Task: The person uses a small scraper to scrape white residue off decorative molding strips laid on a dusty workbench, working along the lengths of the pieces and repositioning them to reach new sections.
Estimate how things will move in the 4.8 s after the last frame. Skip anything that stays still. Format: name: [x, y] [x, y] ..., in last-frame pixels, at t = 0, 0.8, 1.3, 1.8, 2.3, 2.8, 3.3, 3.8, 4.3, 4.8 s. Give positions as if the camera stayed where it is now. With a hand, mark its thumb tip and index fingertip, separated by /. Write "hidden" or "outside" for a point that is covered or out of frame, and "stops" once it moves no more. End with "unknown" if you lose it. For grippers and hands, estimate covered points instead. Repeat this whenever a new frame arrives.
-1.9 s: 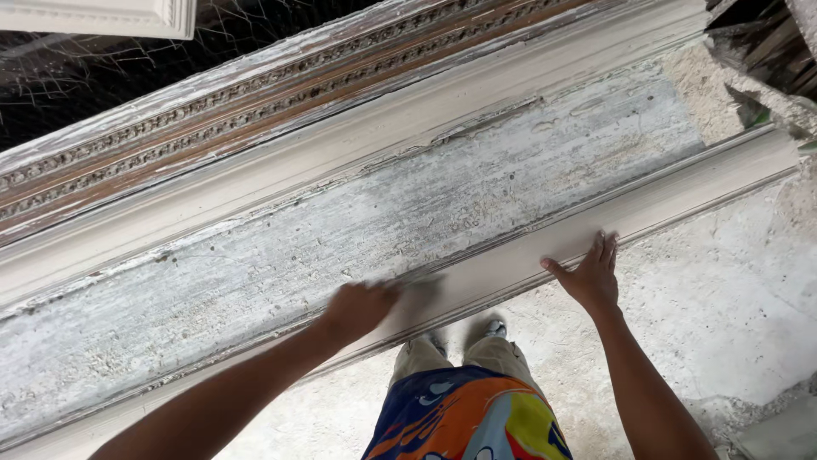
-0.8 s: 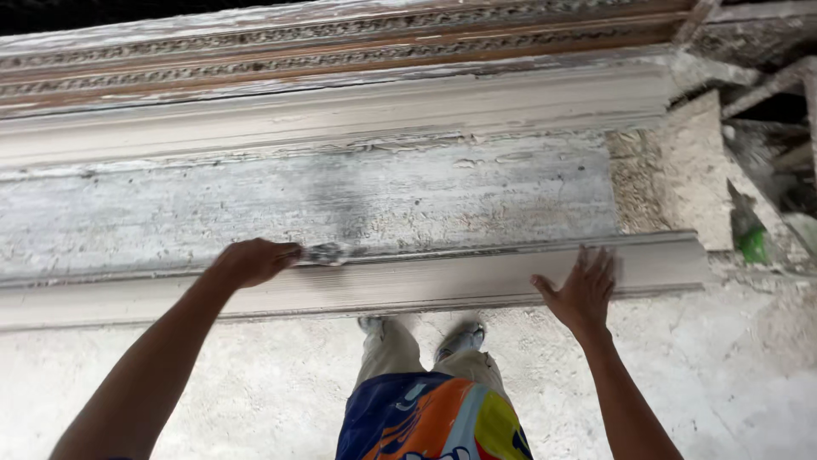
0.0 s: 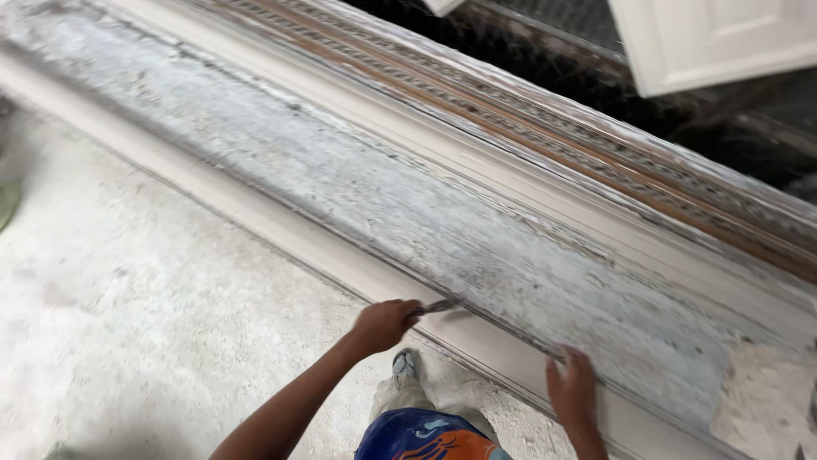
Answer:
small metal scraper: [434, 307] [480, 324] [644, 414] [513, 358] [610, 408] outside [514, 333] [705, 436] outside [380, 379]
left hand: [416, 318]/[418, 308] [467, 329]/[467, 321] [613, 415]/[622, 412] [484, 355]/[511, 358] [582, 402]/[596, 404] outside [504, 335]/[506, 322] [684, 431]/[677, 421] outside [376, 385]/[394, 399]
right hand: [548, 357]/[559, 344] [604, 447]/[666, 457] [610, 453]/outside outside outside outside outside outside outside/[731, 459] [415, 374]/[426, 372]

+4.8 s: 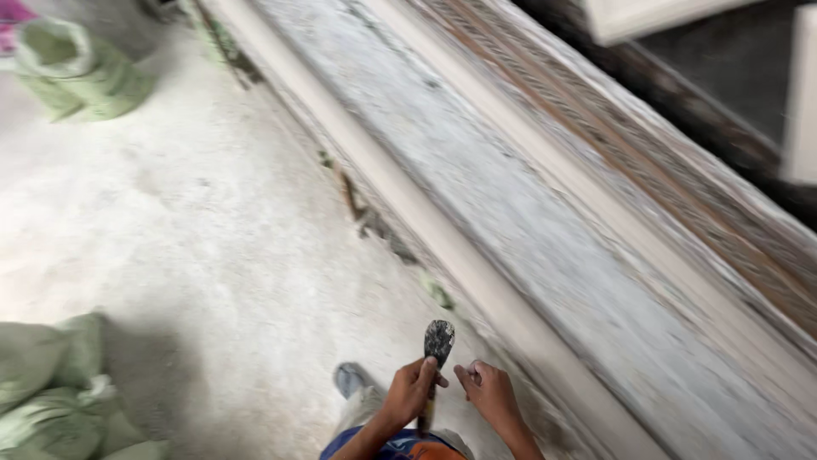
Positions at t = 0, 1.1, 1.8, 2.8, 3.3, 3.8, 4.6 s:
small metal scraper: [435, 354] [248, 97] [236, 50] [199, 21] [193, 10] [211, 15] outside
left hand: [432, 357]/[440, 378] [221, 104]/[210, 72] [237, 61]/[242, 55] [194, 30]/[207, 45] outside [192, 1]/[206, 11] outside
right hand: [462, 366]/[471, 370] [252, 110]/[257, 97] [229, 49]/[242, 49] [183, 29]/[202, 30] [279, 127]/[301, 150] [279, 114]/[301, 141] [264, 90]/[290, 113]

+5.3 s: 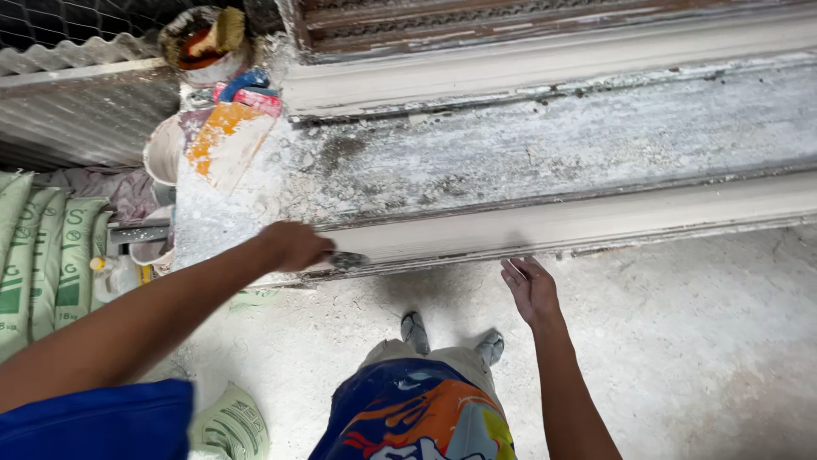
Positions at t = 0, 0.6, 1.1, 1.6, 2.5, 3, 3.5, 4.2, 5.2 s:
small metal scraper: [341, 259] [402, 255] [509, 248] [616, 234] [450, 249] [488, 260] [640, 253] [725, 236] [560, 258]
left hand: [333, 257]/[330, 253] [386, 259]/[381, 253] [493, 253]/[489, 247] [596, 239]/[591, 242] [440, 255]/[437, 242] [449, 270]/[484, 253] [611, 262]/[616, 254] [706, 245]/[702, 242] [522, 270]/[556, 253]
right hand: [522, 256]/[518, 247] [526, 261]/[524, 250] [530, 263]/[521, 252] [568, 264]/[549, 260] [659, 249]/[641, 241] [669, 249]/[647, 246] [696, 252]/[657, 245] [769, 241]/[735, 235] [791, 237]/[764, 234]

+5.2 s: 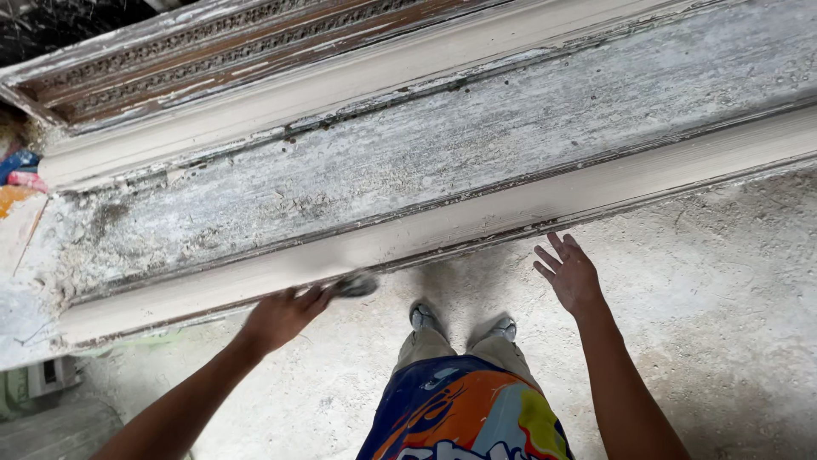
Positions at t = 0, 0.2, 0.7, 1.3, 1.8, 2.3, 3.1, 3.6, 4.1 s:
small metal scraper: [347, 286] [389, 278] [433, 263] [644, 198] [544, 213] [550, 227] [718, 187] [640, 199] [673, 195]
left hand: [309, 304]/[335, 284] [365, 297]/[380, 276] [393, 278]/[421, 260] [618, 209]/[614, 210] [520, 220]/[510, 218] [523, 241]/[539, 226] [697, 202]/[692, 201] [608, 211]/[627, 191] [643, 204]/[654, 186]
right hand: [565, 237]/[565, 229] [574, 238]/[563, 227] [623, 270]/[614, 259] [691, 227]/[674, 216] [676, 200]/[691, 184] [677, 205]/[669, 199] [713, 209]/[687, 202] [752, 221]/[723, 233] outside

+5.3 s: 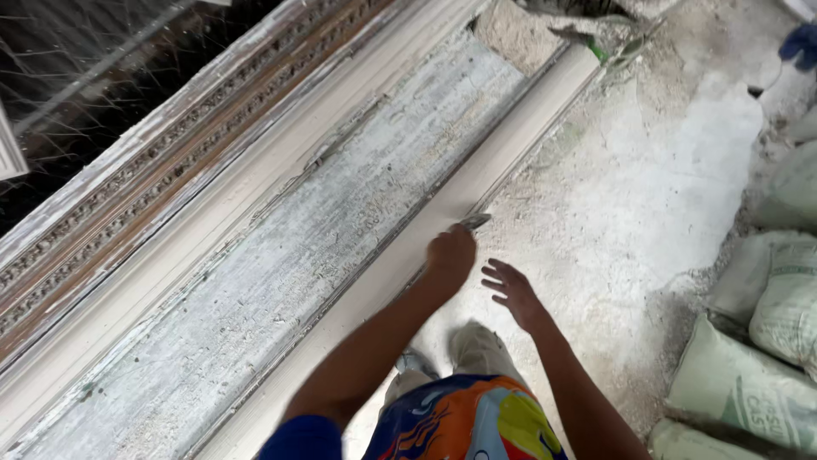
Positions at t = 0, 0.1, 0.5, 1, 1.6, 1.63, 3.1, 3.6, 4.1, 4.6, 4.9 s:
small metal scraper: [472, 224] [439, 252] [424, 259] [392, 290] [445, 241] [445, 239] [489, 187] [487, 202] [485, 202] [505, 174] [577, 101]
left hand: [469, 235]/[458, 231] [425, 283]/[423, 265] [412, 272]/[410, 267] [391, 305]/[390, 289] [421, 268]/[424, 249] [424, 268]/[425, 249] [474, 203]/[475, 191] [466, 233]/[475, 206] [469, 224]/[483, 197] [499, 192]/[489, 184] [578, 123]/[573, 125]
right hand: [500, 262]/[485, 258] [511, 263]/[497, 260] [499, 223]/[487, 227] [503, 199]/[513, 188] [502, 191]/[528, 160] [502, 191]/[528, 159] [547, 175]/[538, 168] [558, 116]/[537, 122] [570, 113]/[547, 123] [589, 106]/[548, 124] [586, 108]/[546, 121]

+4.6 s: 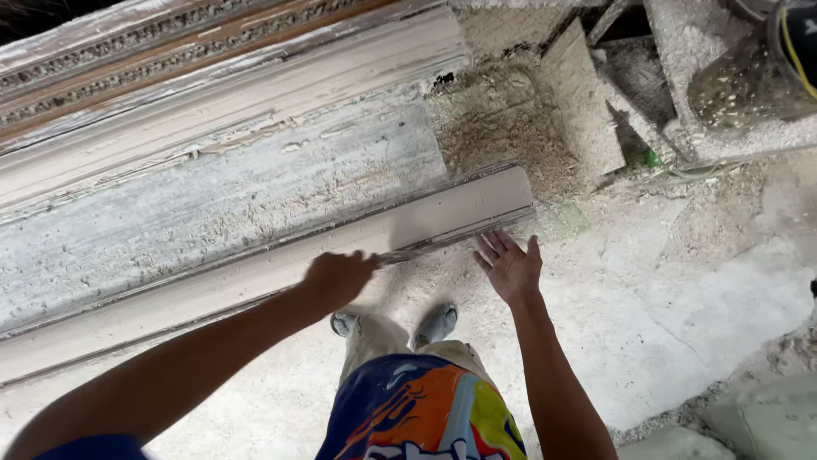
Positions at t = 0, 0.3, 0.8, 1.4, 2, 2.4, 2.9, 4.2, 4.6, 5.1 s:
small metal scraper: [394, 257] [521, 220] [517, 224] [498, 222] [470, 233] [330, 328] [145, 436] outside outside outside
left hand: [371, 274]/[374, 258] [506, 245]/[504, 243] [489, 239]/[492, 232] [485, 238]/[485, 233] [449, 255]/[448, 245] [334, 341]/[326, 320] [162, 444]/[147, 442] outside outside outside
right hand: [536, 231]/[492, 223] [532, 232]/[491, 219] [540, 240]/[506, 228] [536, 265]/[510, 258] [527, 296]/[519, 289] [415, 307]/[416, 301] [218, 387]/[233, 381] outside outside outside

